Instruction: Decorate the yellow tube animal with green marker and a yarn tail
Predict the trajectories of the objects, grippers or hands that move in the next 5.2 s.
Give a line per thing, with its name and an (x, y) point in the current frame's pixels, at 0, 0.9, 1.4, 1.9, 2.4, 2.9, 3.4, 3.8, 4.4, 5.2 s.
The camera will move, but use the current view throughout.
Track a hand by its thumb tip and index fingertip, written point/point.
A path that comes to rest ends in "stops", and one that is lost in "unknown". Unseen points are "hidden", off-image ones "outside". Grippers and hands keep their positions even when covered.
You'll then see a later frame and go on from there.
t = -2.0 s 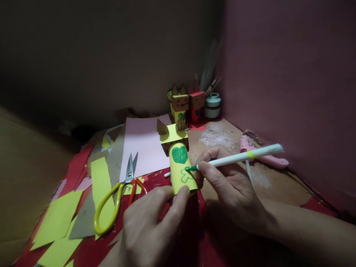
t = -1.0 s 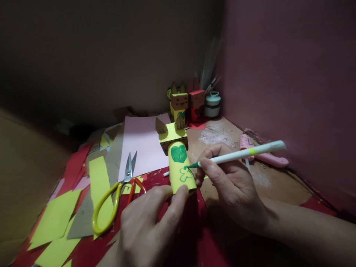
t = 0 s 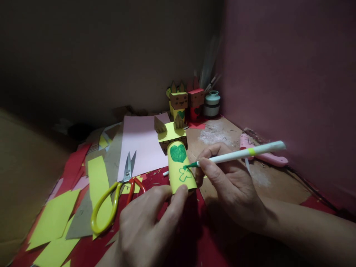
yellow tube animal with green heart and flower: (178, 154) (178, 154) (178, 154) (178, 154) (178, 153) (178, 154) (178, 153) (178, 153) (173, 155) (141, 165)
green marker with white barrel: (236, 155) (238, 154) (237, 154) (240, 154) (239, 155) (237, 156) (239, 151) (244, 152) (245, 162) hidden
left hand: (175, 200)/(185, 188) (174, 201)/(185, 189) (172, 201)/(185, 189) (172, 201)/(184, 190) (173, 198)/(185, 187) (171, 198)/(186, 188) (175, 191)/(171, 173) (182, 179)/(173, 166) (169, 170)/(167, 154) (156, 192)/(134, 159)
right hand: (202, 160)/(201, 167) (203, 159)/(202, 165) (202, 159)/(201, 167) (206, 159)/(203, 166) (205, 160)/(202, 168) (201, 163)/(199, 170) (210, 157)/(207, 162) (211, 158)/(210, 163) (211, 169)/(207, 173) unknown

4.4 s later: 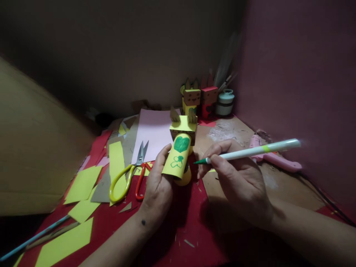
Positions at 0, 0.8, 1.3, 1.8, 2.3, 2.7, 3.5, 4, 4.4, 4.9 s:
yellow tube animal with green heart and flower: (181, 145) (155, 146) (155, 145) (156, 146) (155, 147) (156, 147) (156, 146) (160, 148) stops
green marker with white barrel: (247, 153) (223, 244) hidden (208, 251) (214, 253) (214, 258) (211, 264) (214, 257) (214, 263) (216, 262)
left hand: (177, 157)/(176, 144) (165, 168)/(150, 141) (161, 169)/(150, 141) (162, 168)/(152, 142) (163, 168)/(149, 140) (164, 167)/(150, 140) (161, 165)/(150, 142) (167, 173)/(152, 143) (165, 170)/(153, 144) (164, 168)/(154, 143)
right hand: (214, 157)/(210, 160) (165, 197)/(167, 210) (150, 202)/(145, 217) (153, 198)/(148, 210) (158, 197)/(154, 211) (159, 199)/(152, 213) (157, 207)/(148, 220) (159, 202)/(153, 211) (157, 203)/(151, 216) (159, 205)/(156, 215)

